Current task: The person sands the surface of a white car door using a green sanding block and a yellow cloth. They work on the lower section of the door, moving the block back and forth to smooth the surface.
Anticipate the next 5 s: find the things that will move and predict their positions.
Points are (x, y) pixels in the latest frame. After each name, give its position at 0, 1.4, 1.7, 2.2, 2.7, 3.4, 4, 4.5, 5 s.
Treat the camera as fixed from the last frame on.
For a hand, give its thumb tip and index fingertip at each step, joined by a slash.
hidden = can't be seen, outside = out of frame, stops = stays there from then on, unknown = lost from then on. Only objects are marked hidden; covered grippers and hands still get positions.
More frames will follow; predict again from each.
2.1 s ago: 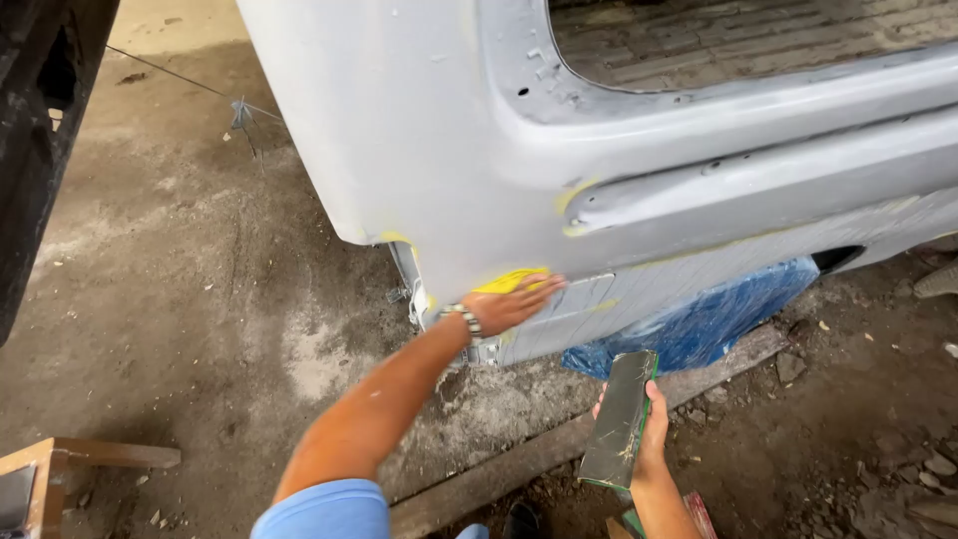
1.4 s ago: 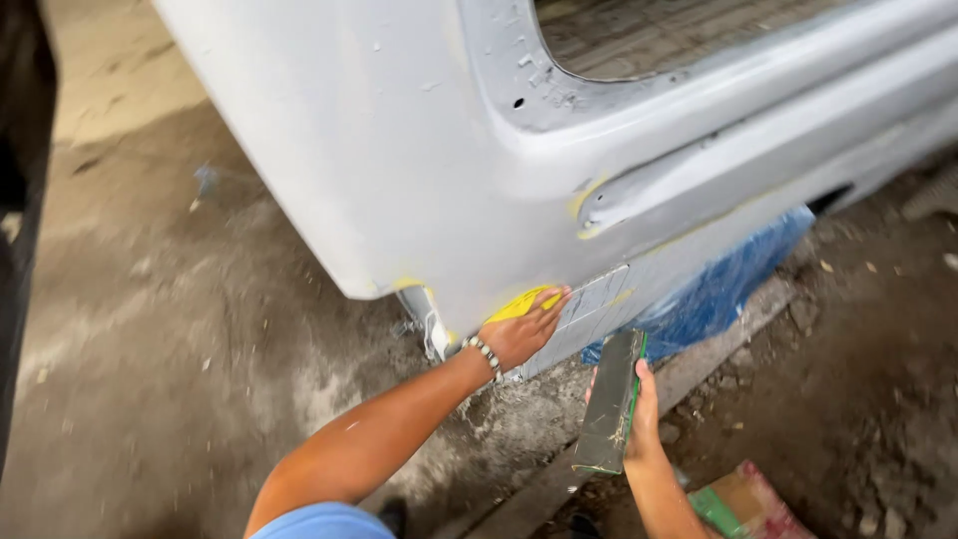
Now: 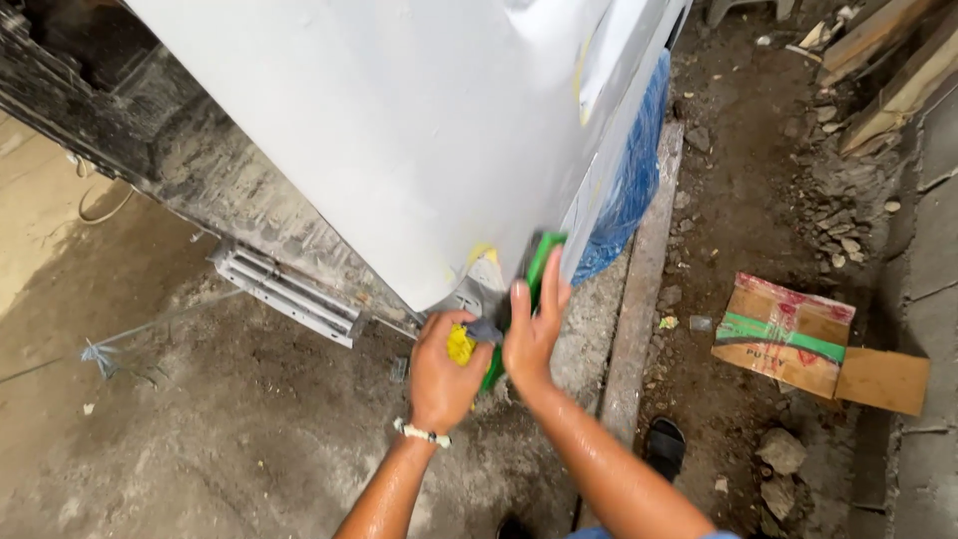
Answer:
green sanding block: (521, 307) (554, 252) (576, 202) (556, 244) (545, 274) (567, 224) (546, 275) (561, 234) (574, 212)
yellow and grey cloth: (469, 340) (517, 259) (518, 261) (523, 249) (526, 253) (525, 252) (526, 250) stops
left hand: (487, 343)/(472, 321) (556, 269)/(569, 251) (557, 268)/(569, 249) (561, 264)/(571, 249) (560, 259)/(574, 242) stops
right hand: (520, 284)/(562, 250) (554, 240)/(581, 216) (591, 165)/(613, 144) (557, 233)/(578, 213) (562, 233)/(576, 215) (582, 192)/(596, 180) (557, 237)/(573, 221) (575, 205)/(591, 191) (591, 173)/(607, 164)

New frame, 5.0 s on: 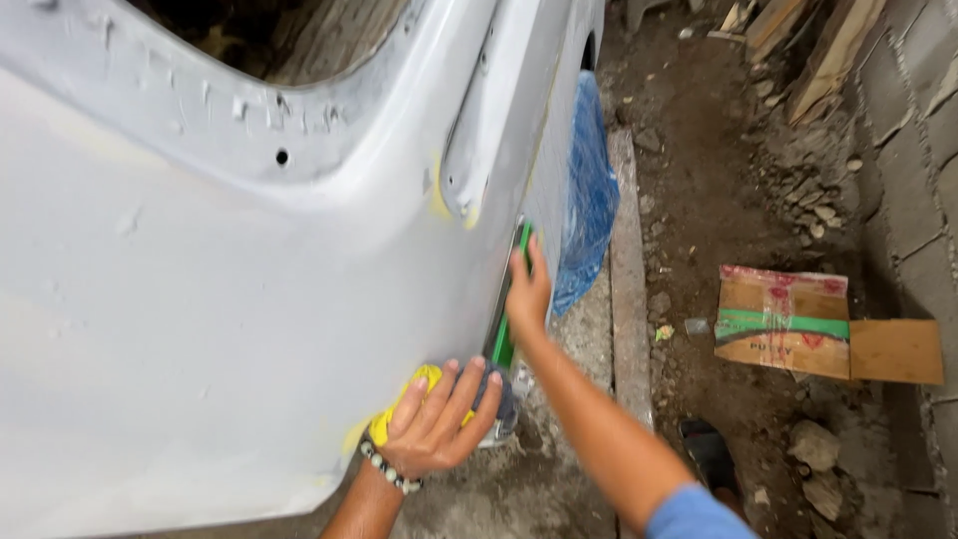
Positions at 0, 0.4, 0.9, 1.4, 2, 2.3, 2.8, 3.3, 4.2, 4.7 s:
green sanding block: (510, 296) (503, 388) (502, 400) (480, 486) (505, 403) (491, 459) (496, 420) (489, 472) (485, 498) (500, 446)
right hand: (516, 255)/(533, 237) (493, 361)/(515, 329) (481, 377)/(516, 337) (478, 420)/(499, 388) (494, 366)/(514, 325) (485, 389)/(497, 369) (500, 351)/(501, 342) (493, 405)/(510, 385) (499, 418)/(520, 393) (510, 393)/(514, 379)

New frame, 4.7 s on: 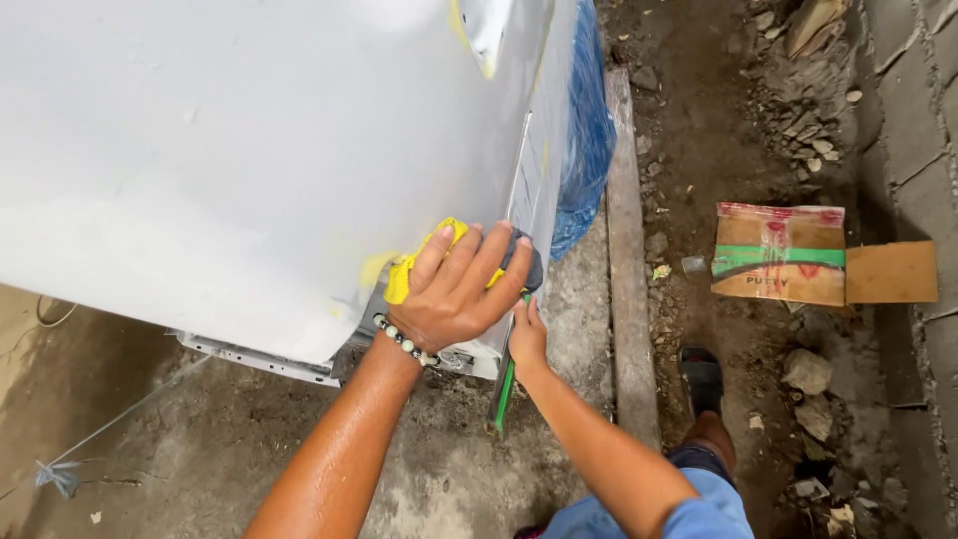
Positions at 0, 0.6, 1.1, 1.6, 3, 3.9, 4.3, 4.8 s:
green sanding block: (507, 367) (507, 354) (502, 362) (500, 385) (512, 288) (494, 314) (493, 316) (501, 298)
yellow and grey cloth: (457, 260) (465, 265) (465, 265) (483, 200) (430, 253) (440, 258) stops
left hand: (510, 270)/(520, 246) (513, 278)/(525, 253) (515, 268)/(524, 244) (525, 195)/(514, 172) (492, 246)/(496, 231) (493, 255)/(496, 232) (497, 257)/(500, 236) (501, 262)/(503, 239)
right hand: (517, 313)/(520, 302) (495, 273)/(510, 252) (506, 270)/(512, 255) (499, 304)/(520, 269) (508, 238)/(535, 197) (506, 236)/(529, 208) (492, 258)/(520, 219) (500, 239)/(524, 207)

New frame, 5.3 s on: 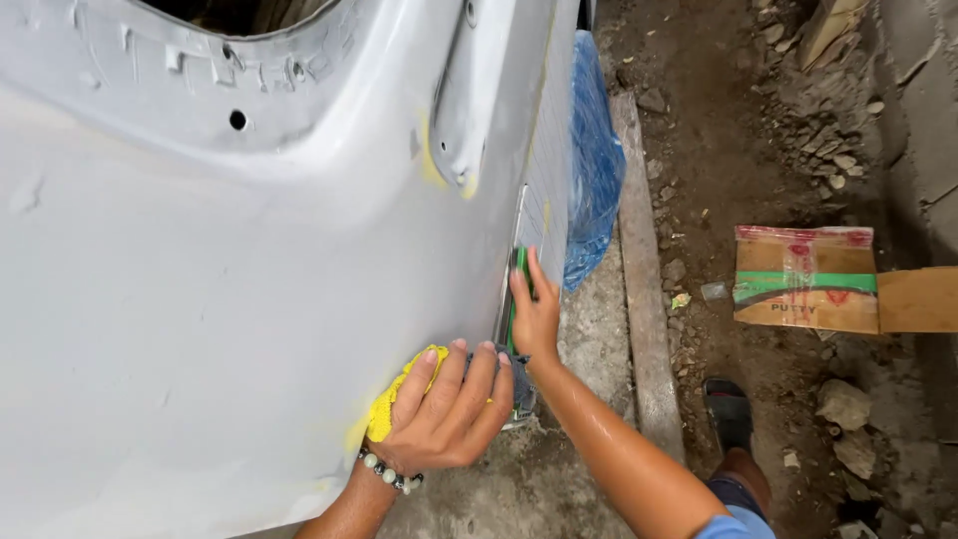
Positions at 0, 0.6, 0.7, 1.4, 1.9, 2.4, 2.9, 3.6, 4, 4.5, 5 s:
green sanding block: (515, 311) (498, 466) (504, 435) (510, 391) (510, 421) (511, 402) (503, 434) (500, 471) (498, 465) (523, 456) (512, 462)
yellow and grey cloth: (430, 389) (443, 380) (442, 386) (443, 381) (448, 382) (446, 384) (442, 373) (443, 370) (446, 366) (451, 366) (455, 370)
right hand: (517, 275)/(532, 248) (496, 391)/(507, 361) (509, 373)/(522, 338) (515, 361)/(526, 323) (505, 368)/(522, 336) (499, 349)/(522, 318) (496, 380)/(515, 345) (509, 409)/(525, 380) (503, 416)/(520, 388) (521, 403)/(533, 381) (514, 393)/(530, 366)

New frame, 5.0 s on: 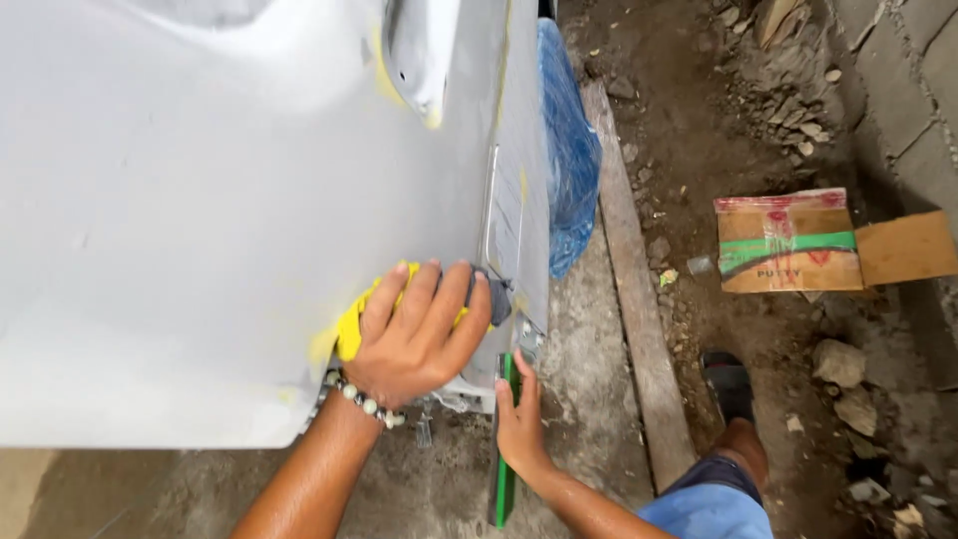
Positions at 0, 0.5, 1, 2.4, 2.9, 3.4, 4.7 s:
green sanding block: (504, 439) (521, 376) (511, 385) (510, 389) (500, 420) (500, 357) (510, 291)
yellow and grey cloth: (419, 305) (421, 311) (414, 307) (402, 308) (401, 315) (404, 316) (422, 303)
right hand: (501, 367)/(515, 339) (521, 317)/(530, 303) (513, 332)/(526, 312) (510, 312)/(519, 290) (496, 332)/(512, 298) (486, 303)/(507, 264) (495, 272)/(507, 236)

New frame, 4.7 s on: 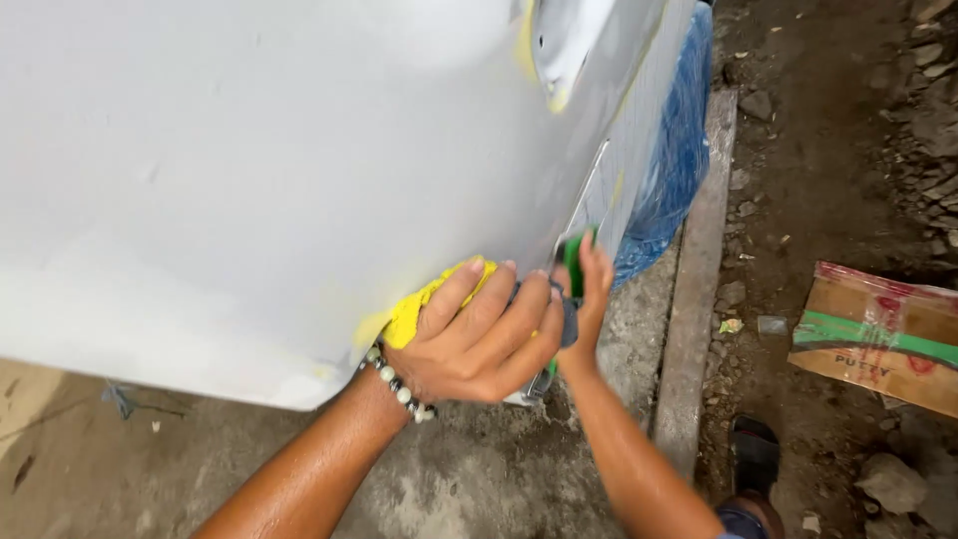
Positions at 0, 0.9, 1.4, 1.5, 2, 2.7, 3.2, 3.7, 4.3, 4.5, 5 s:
green sanding block: (561, 302) (544, 348) (532, 358) (540, 380) (559, 351) (631, 419) (572, 403) (537, 337) (541, 331) (508, 414) (546, 301)
yellow and grey cloth: (472, 304) (472, 318) (475, 300) (476, 306) (469, 311) (572, 402) (558, 327) (463, 295) (459, 315) (458, 314) (451, 282)
left hand: (535, 323)/(539, 306) (529, 314)/(539, 299) (535, 305)/(541, 290) (530, 299)/(543, 282) (525, 311)/(535, 298) (608, 467)/(638, 370) (571, 342)/(599, 289) (514, 301)/(525, 260) (528, 320)/(540, 293) (525, 330)/(534, 295) (503, 282)/(514, 240)
right hand: (552, 279)/(576, 245) (530, 333)/(550, 295) (518, 369)/(537, 334) (520, 361)/(542, 316) (562, 315)/(588, 258) (664, 352)/(646, 307) (571, 387)/(584, 326) (528, 316)/(571, 273) (533, 329)/(562, 277) (505, 381)/(538, 337) (541, 261)/(583, 220)

